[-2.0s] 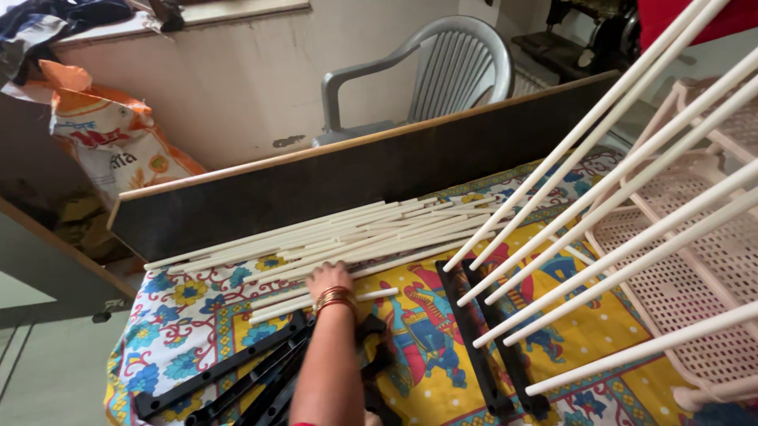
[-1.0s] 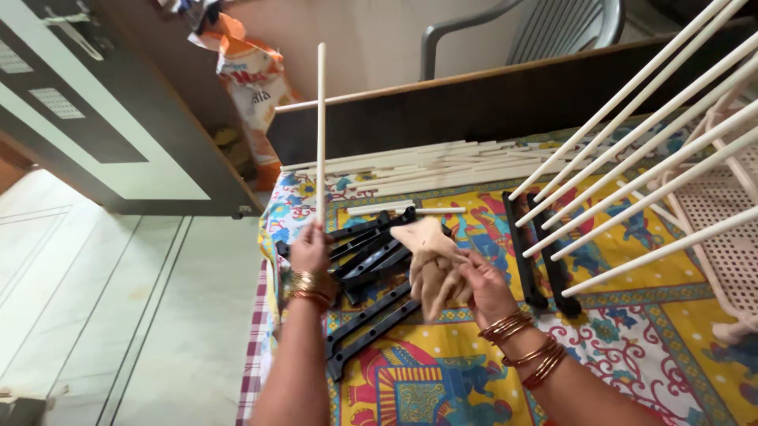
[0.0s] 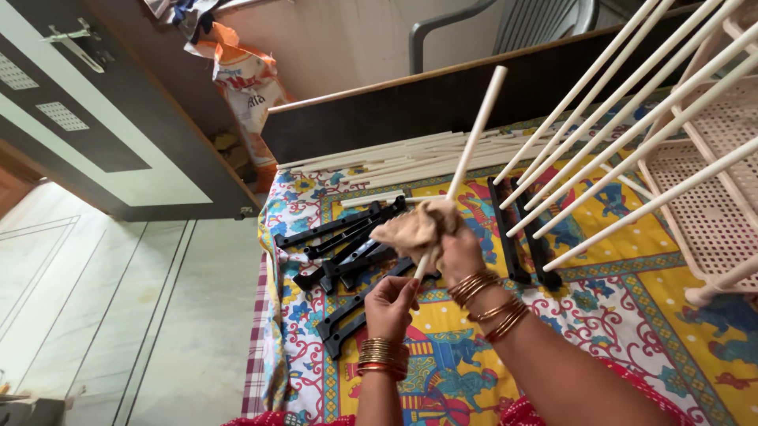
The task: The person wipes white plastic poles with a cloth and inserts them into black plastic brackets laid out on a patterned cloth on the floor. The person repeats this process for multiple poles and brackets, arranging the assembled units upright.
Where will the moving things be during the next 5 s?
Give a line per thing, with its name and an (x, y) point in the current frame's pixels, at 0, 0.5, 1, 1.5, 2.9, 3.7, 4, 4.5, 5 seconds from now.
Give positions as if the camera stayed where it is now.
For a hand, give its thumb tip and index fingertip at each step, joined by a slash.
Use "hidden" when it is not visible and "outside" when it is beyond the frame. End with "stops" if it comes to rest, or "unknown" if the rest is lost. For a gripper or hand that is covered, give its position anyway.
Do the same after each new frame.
white plastic pole: (459, 173) (455, 240) (444, 247) (464, 159) (384, 159) (274, 263) (276, 273) (311, 256) (422, 143)
beige wiping cloth: (418, 231) (495, 180) (522, 168) (417, 225) (435, 273) (441, 281) (460, 258) (456, 282) (501, 275)
left hand: (412, 281)/(413, 286) (377, 305)/(383, 312) (358, 315)/(363, 317) (417, 270)/(429, 284) (414, 190)/(417, 193) (339, 265)/(342, 266) (349, 268)/(353, 266) (355, 248)/(360, 248) (477, 185)/(479, 181)
right hand: (436, 220)/(432, 207) (513, 182)/(514, 159) (541, 172)/(544, 152) (441, 218)/(433, 202) (431, 266)/(421, 269) (445, 292)/(427, 281) (460, 245)/(450, 236) (446, 274)/(443, 263) (512, 236)/(532, 210)

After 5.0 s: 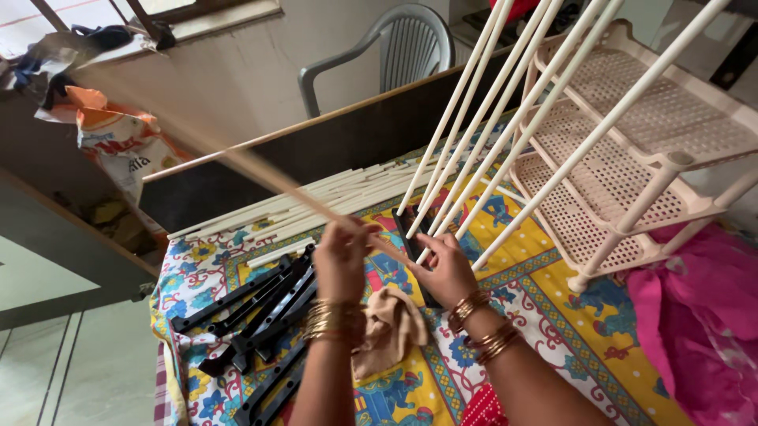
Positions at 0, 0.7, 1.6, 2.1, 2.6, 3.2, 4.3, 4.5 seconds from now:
white plastic pole: (302, 196) (565, 212) (563, 226) (545, 208) (485, 189) (451, 181) (284, 217) (248, 231)
black bracket with three white poles: (413, 251) (413, 251) (417, 257) (417, 257) (416, 264) (413, 270) (404, 251) (403, 253)
left hand: (364, 228)/(365, 224) (419, 317)/(416, 294) (446, 333)/(425, 293) (445, 333)/(425, 293) (438, 334)/(424, 295) (408, 274)/(391, 251) (339, 235)/(346, 238) (274, 220)/(287, 224)
right hand: (411, 267)/(424, 238) (461, 262)/(461, 262) (452, 279)/(448, 275) (446, 276)/(444, 273) (428, 274)/(429, 274) (419, 272)/(422, 274) (421, 305)/(418, 289) (417, 310)/(417, 286)

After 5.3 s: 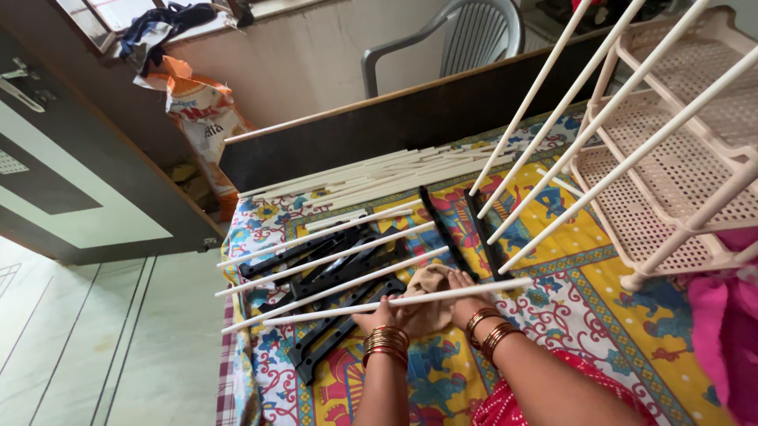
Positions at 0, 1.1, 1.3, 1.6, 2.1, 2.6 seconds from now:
white plastic pole: (397, 303) (354, 284) (332, 272) (235, 238) (294, 248) (319, 217)
left hand: (387, 298)/(362, 303) (360, 285)/(362, 284) (329, 279)/(329, 269) (238, 231)/(224, 226) (338, 240)/(328, 233) (402, 238)/(395, 233)
right hand: (453, 298)/(451, 269) (468, 275)/(476, 264) (468, 272)/(474, 266) (457, 274)/(462, 274) (461, 278)/(461, 281) (473, 276)/(470, 277)

